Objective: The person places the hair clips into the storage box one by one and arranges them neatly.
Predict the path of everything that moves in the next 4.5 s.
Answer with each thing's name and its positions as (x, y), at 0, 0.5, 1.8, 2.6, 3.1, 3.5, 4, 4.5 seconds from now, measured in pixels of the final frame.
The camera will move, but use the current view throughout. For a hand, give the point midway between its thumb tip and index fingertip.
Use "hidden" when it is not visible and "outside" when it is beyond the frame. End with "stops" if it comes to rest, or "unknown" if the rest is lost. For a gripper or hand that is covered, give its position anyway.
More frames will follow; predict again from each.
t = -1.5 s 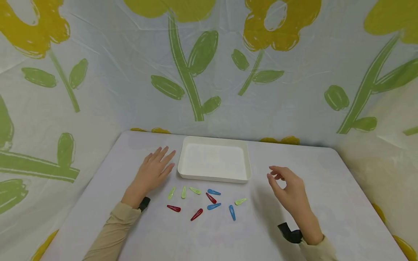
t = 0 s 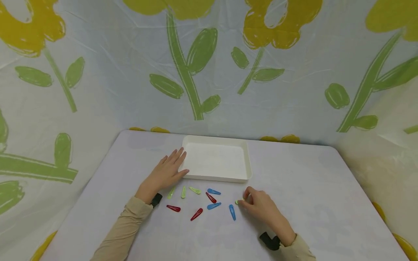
light green hair clip: (239, 202) (243, 198) (249, 202) (248, 198) (247, 191) (247, 182) (242, 171) (237, 161)
right hand: (242, 203) (240, 201) (251, 207) (252, 202) (250, 193) (248, 184) (243, 173) (238, 162)

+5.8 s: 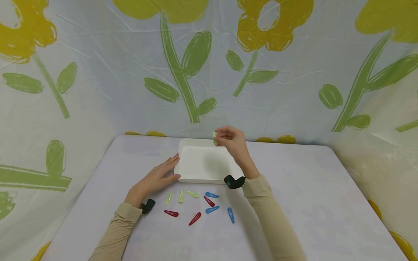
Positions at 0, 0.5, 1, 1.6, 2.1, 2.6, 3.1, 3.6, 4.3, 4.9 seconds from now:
light green hair clip: (215, 138) (204, 137) (200, 138) (196, 149) (195, 152) stops
right hand: (215, 136) (204, 134) (201, 137) (196, 147) (196, 152) (196, 154) (196, 154) (196, 152) (196, 150) (202, 146)

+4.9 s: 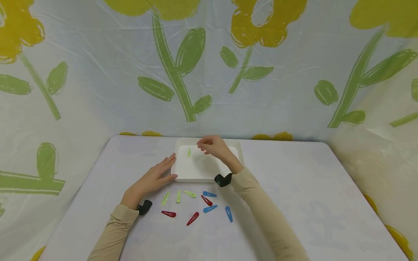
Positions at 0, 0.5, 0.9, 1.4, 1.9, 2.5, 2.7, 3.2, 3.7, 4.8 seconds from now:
blue hair clip: (229, 213) (229, 213) (229, 213) (229, 213) (229, 213) (229, 213) (229, 213) (227, 209) hidden (225, 191)
right hand: (198, 145) (206, 150) (213, 166) (224, 188) (228, 209) (229, 214) (229, 215) (227, 215) (230, 213) (226, 196)

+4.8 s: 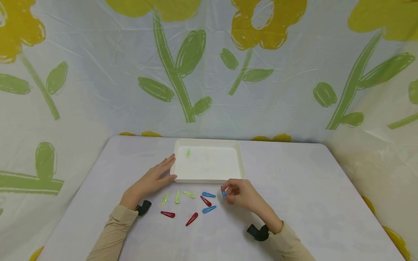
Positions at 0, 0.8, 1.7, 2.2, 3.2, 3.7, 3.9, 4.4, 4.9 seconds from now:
blue hair clip: (224, 192) (219, 171) (211, 147) (207, 138) (200, 140) (196, 148) (196, 150) (196, 153) (196, 154)
right hand: (225, 196) (220, 174) (211, 148) (207, 139) (200, 140) (197, 148) (196, 149) (197, 153) (197, 155)

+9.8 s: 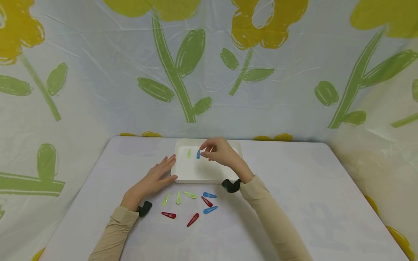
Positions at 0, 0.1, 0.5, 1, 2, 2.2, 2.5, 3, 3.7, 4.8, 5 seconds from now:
blue hair clip: (210, 210) (210, 210) (210, 210) (210, 210) hidden hidden hidden hidden (225, 205) (221, 186) (221, 181)
right hand: (201, 154) (202, 157) (205, 177) (209, 201) (210, 218) (217, 218) (225, 213) (229, 207) (224, 204) (223, 184) (223, 179)

